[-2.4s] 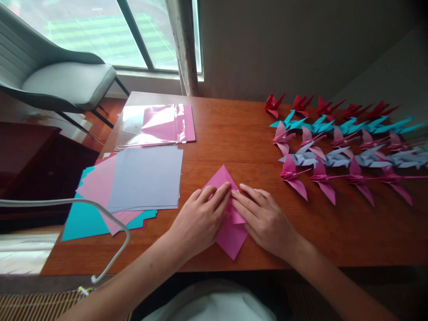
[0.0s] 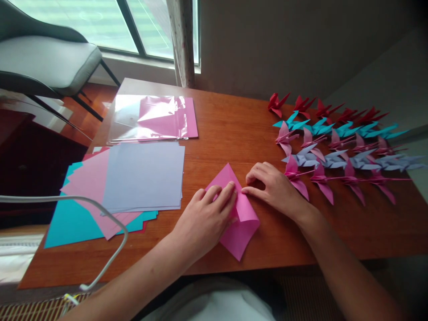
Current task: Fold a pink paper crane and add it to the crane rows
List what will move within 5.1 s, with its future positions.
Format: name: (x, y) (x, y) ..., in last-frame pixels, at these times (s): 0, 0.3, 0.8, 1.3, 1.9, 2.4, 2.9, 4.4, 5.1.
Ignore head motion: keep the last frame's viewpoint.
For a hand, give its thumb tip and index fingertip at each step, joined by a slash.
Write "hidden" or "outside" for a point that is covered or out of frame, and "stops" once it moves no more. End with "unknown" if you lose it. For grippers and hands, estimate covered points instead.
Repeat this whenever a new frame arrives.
creased bright pink origami paper: (235, 212) (234, 212) (235, 213) (234, 211) (236, 206) (230, 205) (233, 210) stops
left hand: (233, 214)/(238, 193) (232, 214)/(237, 193) (233, 214)/(237, 193) (230, 214)/(238, 193) (226, 207)/(233, 194) (212, 194)/(213, 174) (223, 195)/(225, 179) (246, 233)/(234, 188) (246, 231)/(235, 190)
right hand: (240, 189)/(248, 185) (235, 173)/(242, 174) (228, 159)/(235, 162) (242, 188)/(249, 183) (257, 186)/(257, 170) (236, 194)/(234, 182) (238, 195)/(232, 180) (236, 187)/(228, 167) (235, 186)/(230, 168)

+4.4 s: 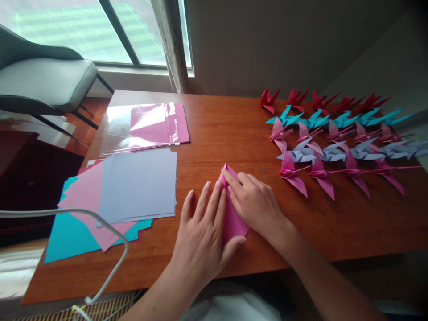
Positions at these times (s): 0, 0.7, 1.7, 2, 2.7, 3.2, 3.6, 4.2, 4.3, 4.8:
left hand: (243, 236)/(228, 191) (243, 235)/(230, 193) (244, 233)/(231, 193) (243, 232)/(230, 193) (242, 235)/(230, 196) (241, 238)/(229, 200) stops
right hand: (231, 189)/(222, 169) (230, 188)/(224, 170) (229, 187)/(224, 169) (229, 187)/(224, 169) (226, 178)/(224, 170) (218, 181)/(225, 170) (220, 175)/(228, 168) (227, 158)/(233, 163) (228, 157)/(233, 162) (220, 170)/(231, 165)

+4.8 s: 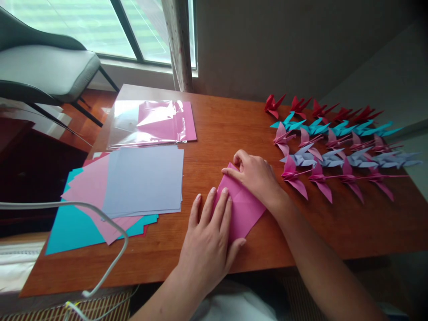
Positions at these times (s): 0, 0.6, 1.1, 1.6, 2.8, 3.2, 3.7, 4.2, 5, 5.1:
creased bright pink origami paper: (239, 208) (240, 208) (241, 207) (240, 207) (240, 207) (239, 207) (233, 216) (233, 229) (231, 218) (231, 219)
right hand: (224, 169)/(235, 165) (214, 181)/(234, 164) (226, 172)/(235, 164) (232, 158)/(235, 163) (228, 167)/(234, 163) (238, 156)/(236, 161) (255, 195)/(253, 190) (256, 194)/(257, 187) (256, 195)/(256, 196) (251, 198)/(251, 195)

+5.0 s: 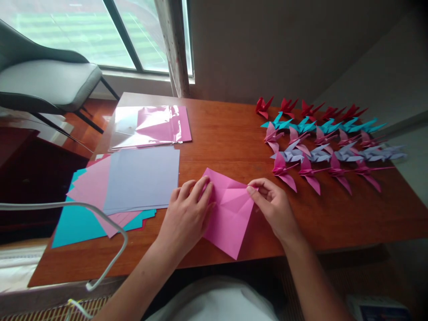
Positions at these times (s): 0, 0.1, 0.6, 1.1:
left hand: (211, 201)/(213, 185) (212, 202)/(214, 185) (207, 197)/(213, 184) (208, 190)/(211, 172)
right hand: (246, 189)/(247, 190) (242, 191)/(242, 189) (242, 196)/(238, 188) (242, 203)/(231, 190)

